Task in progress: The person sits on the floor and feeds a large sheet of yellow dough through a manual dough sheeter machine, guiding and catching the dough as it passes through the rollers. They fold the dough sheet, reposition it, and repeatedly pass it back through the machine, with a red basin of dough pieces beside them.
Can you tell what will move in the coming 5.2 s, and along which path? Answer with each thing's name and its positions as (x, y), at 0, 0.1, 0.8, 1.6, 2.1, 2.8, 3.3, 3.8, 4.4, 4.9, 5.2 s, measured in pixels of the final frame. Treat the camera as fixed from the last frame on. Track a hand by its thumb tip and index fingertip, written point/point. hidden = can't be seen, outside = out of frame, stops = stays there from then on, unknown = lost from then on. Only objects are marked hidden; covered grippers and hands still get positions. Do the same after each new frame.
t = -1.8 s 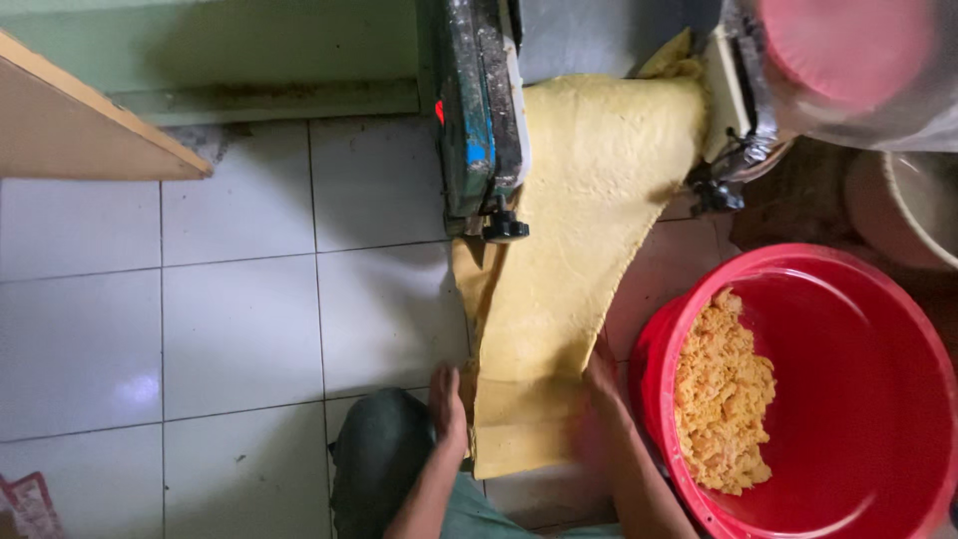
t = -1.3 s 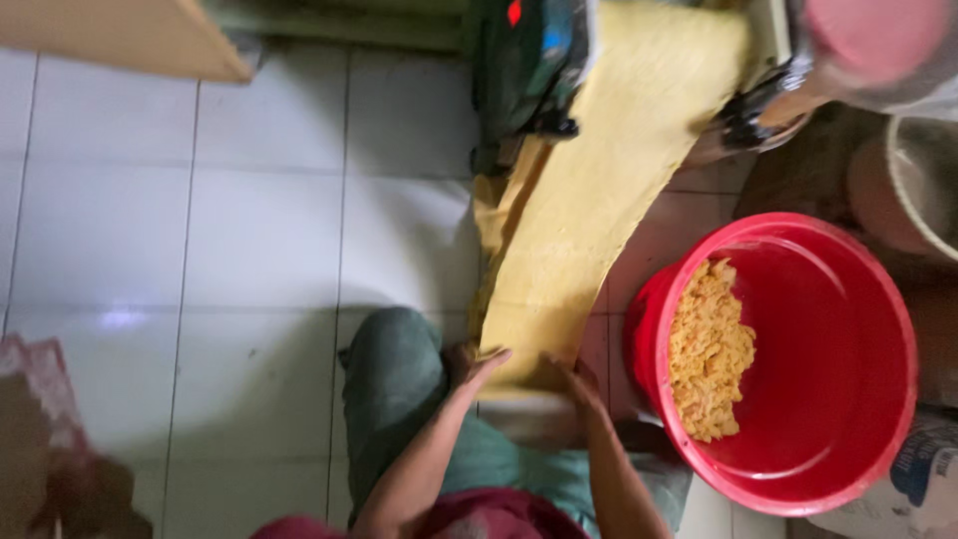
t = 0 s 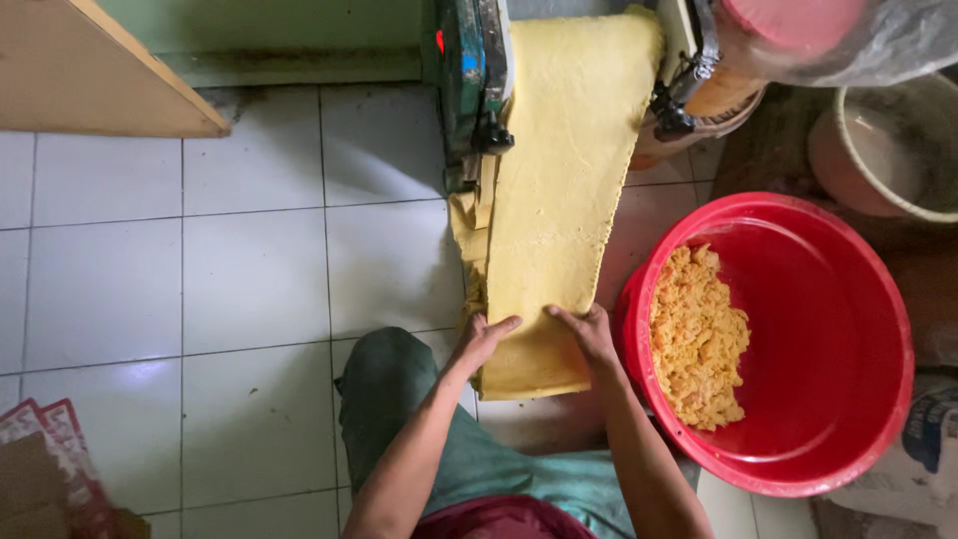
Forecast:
long yellow dough sheet: (557, 202) (558, 202) (544, 193) (563, 202) (554, 191) (567, 216) (542, 223) (548, 236) (605, 229) (566, 250) (560, 257)
left hand: (517, 320)/(518, 311) (517, 327)/(518, 319) (521, 287)/(514, 268) (520, 362)/(526, 333) (522, 326)/(512, 314) (517, 381)/(523, 354) (513, 316)/(510, 309) (522, 353)/(524, 343) (596, 421)/(591, 377) (535, 337)/(529, 337) (515, 325)/(507, 309)
right hand: (552, 311)/(551, 303) (554, 323)/(552, 315) (569, 237)/(552, 257) (570, 364)/(567, 342) (550, 306)/(540, 302) (580, 380)/(578, 362) (546, 299)/(544, 288) (552, 344)/(540, 326) (593, 367)/(587, 351) (585, 349)/(587, 331) (555, 334)/(553, 330)

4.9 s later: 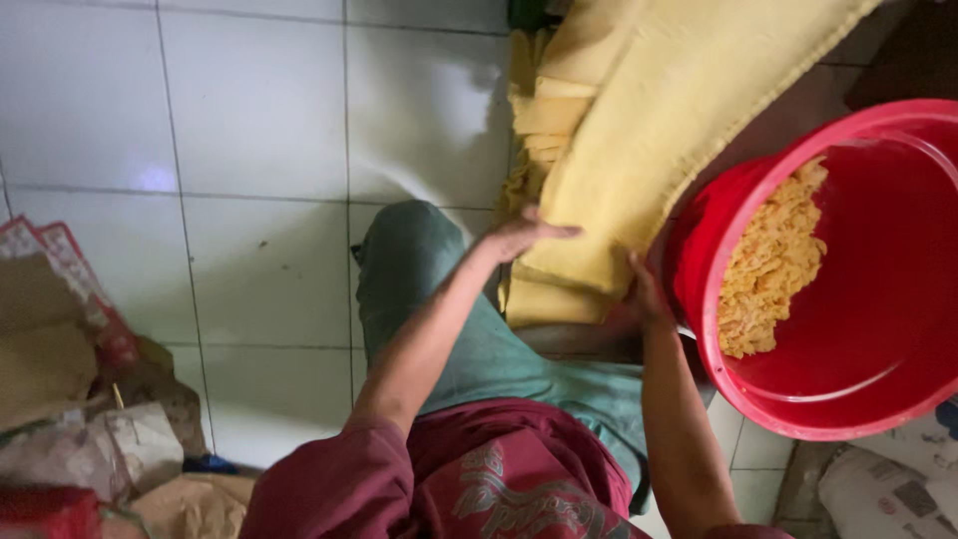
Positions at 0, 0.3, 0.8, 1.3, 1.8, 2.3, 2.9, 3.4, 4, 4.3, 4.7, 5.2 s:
long yellow dough sheet: (644, 135) (633, 141) (574, 129) (543, 58) (605, 81) (654, 63) (678, 29) (683, 9) (699, 5) (675, 15) (682, 2) (698, 0)
left hand: (583, 239)/(572, 234) (560, 219)/(552, 196) (514, 176)/(545, 194) (491, 188)/(521, 196) (522, 140)/(552, 145) (570, 172)/(575, 149) (575, 172)/(584, 148) (576, 171)/(596, 126) (596, 171)/(613, 146) (600, 147)/(619, 120) (614, 112)/(631, 81) (610, 131)/(605, 107)
right hand: (629, 256)/(634, 233) (600, 234)/(596, 227) (529, 311)/(526, 287) (603, 220)/(583, 212) (684, 106)/(671, 88) (751, 71)/(747, 67) outside (750, 38)/outside (788, 51)/outside (734, 121)/(655, 90) (741, 54)/(725, 25) outside

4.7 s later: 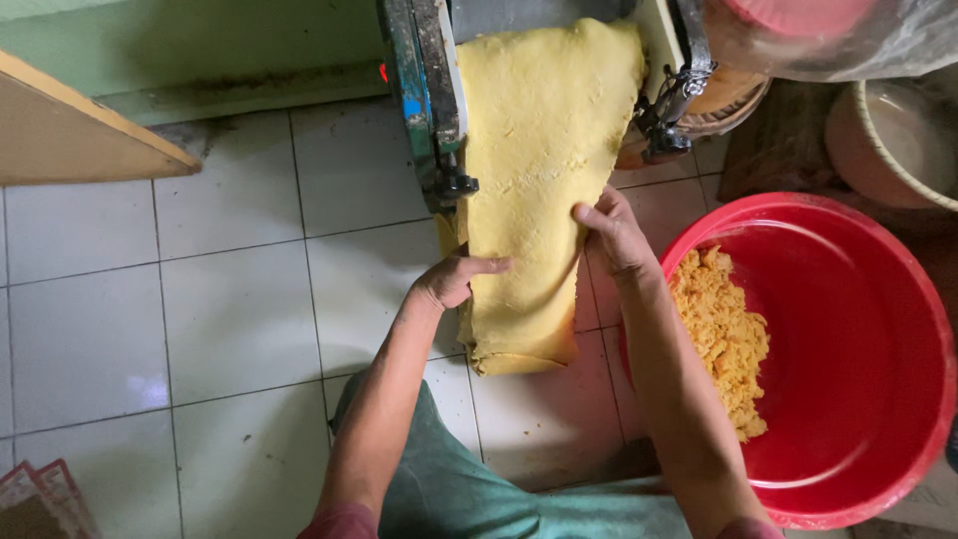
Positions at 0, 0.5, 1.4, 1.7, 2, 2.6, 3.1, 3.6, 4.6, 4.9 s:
long yellow dough sheet: (531, 183) (541, 181) (531, 205) (522, 212) (531, 201) (542, 225) (544, 217) (518, 219) (512, 263) (508, 287)
left hand: (507, 266)/(520, 238) (514, 277)/(513, 256) (494, 295)/(489, 276) (464, 331)/(452, 318) (483, 340)/(462, 324) (473, 348)/(452, 323) (466, 301)/(470, 291) (451, 292)/(473, 289) (502, 370)/(484, 328) (497, 376)/(486, 379)
right hand: (585, 206)/(573, 187) (609, 152)/(602, 140) (578, 221)/(587, 185) (536, 299)/(548, 261) (531, 280)/(539, 241) (515, 385)/(513, 375) (563, 290)/(559, 289) (550, 290)/(537, 301) (553, 375)/(577, 324) (575, 352)/(569, 358)

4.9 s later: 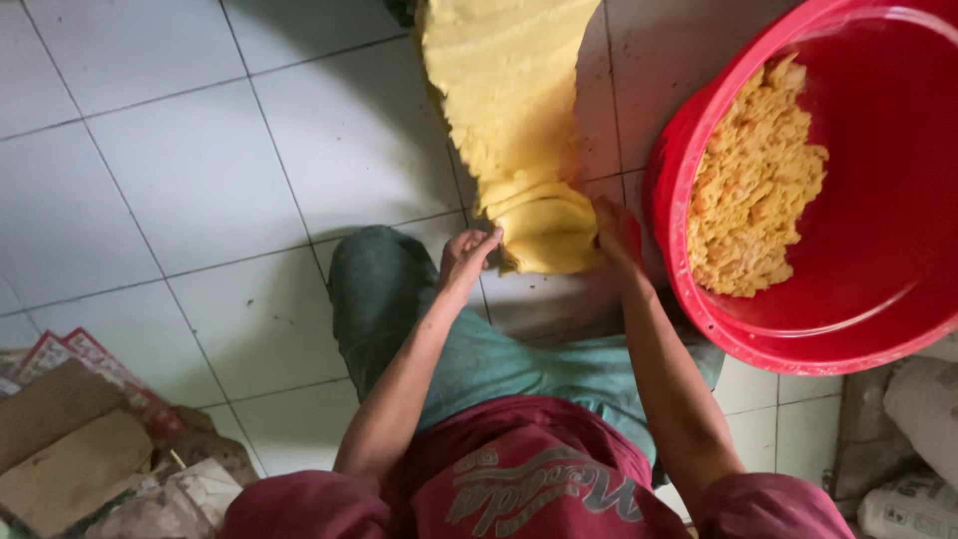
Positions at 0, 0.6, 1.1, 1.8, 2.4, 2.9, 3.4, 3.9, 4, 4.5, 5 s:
long yellow dough sheet: (512, 120) (511, 114) (514, 121) (511, 109) (517, 35) (523, 43) (530, 33) (524, 12) (517, 29) (525, 22) outside
left hand: (501, 228)/(490, 230) (534, 253)/(511, 243) (540, 289)/(544, 281) (517, 261)/(538, 256) (532, 301)/(524, 277) (528, 303)/(528, 279) (528, 308)/(529, 285) (528, 309)/(526, 293) (530, 307)/(529, 289) (532, 307)/(532, 287) (546, 304)/(547, 288)
right hand: (591, 197)/(583, 203) (549, 270)/(545, 246) (541, 306)/(539, 294) (549, 336)/(555, 279) (538, 306)/(532, 294) (527, 302)/(530, 285) (551, 10)/outside outside outside outside outside

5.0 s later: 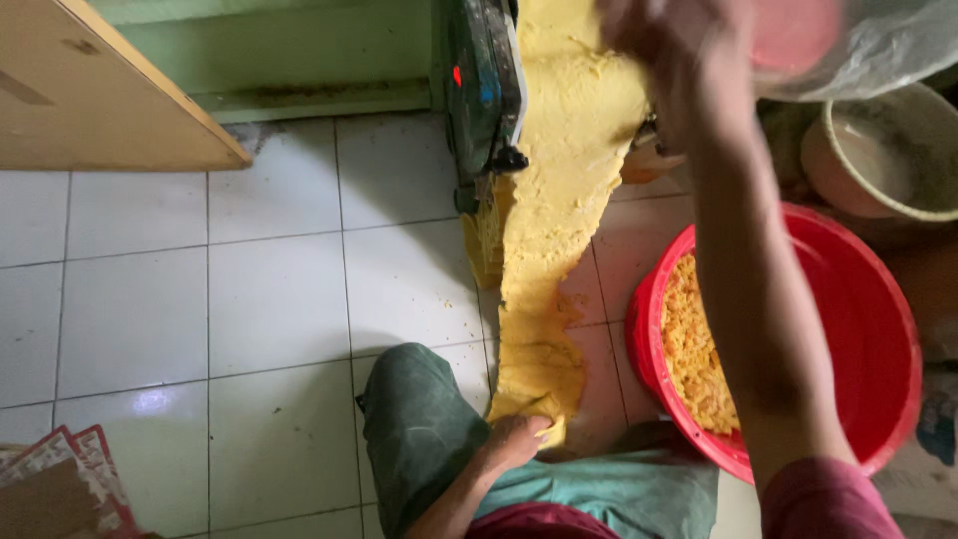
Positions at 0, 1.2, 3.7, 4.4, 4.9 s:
long yellow dough sheet: (551, 202) (545, 207) (573, 152) (574, 146) (555, 198)
left hand: (549, 440)/(549, 428) (539, 407)/(535, 398) (479, 143)/(465, 125) (498, 212)/(492, 212) (529, 217)/(498, 194)
right hand: (636, 87)/(616, 84) (557, 431)/(556, 412) (690, 126)/(685, 122) (655, 97)/(654, 83) (640, 164)/(655, 138)

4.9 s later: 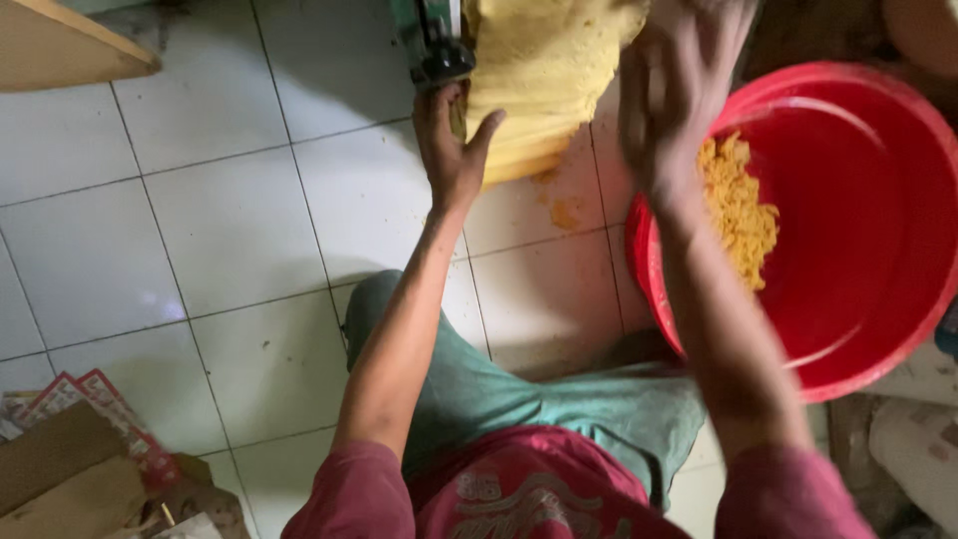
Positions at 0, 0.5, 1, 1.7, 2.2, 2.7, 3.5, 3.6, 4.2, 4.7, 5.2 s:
long yellow dough sheet: (536, 82) (534, 36) (537, 26) (552, 6) (553, 0) (529, 51) (521, 106) (521, 115) (521, 131) (518, 216) (518, 208)
left hand: (504, 111)/(461, 83) (491, 112)/(475, 70) (502, 117)/(507, 79) (526, 105)/(517, 75) (517, 78)/(504, 53) (473, 159)/(444, 135) (443, 128)/(440, 122) (450, 120)/(446, 112) (462, 160)/(466, 164) (482, 303)/(485, 297) (466, 288)/(457, 273)
right hand: (646, 31)/outside (585, 84)/(602, 49) (610, 88)/(577, 67) (604, 82)/(601, 54) (630, 59)/(616, 28) (590, 162)/(592, 155) (593, 93)/(572, 94) (590, 81)/(568, 85) (595, 117)/(579, 120) (589, 285)/(573, 278) (600, 290)/(602, 277)

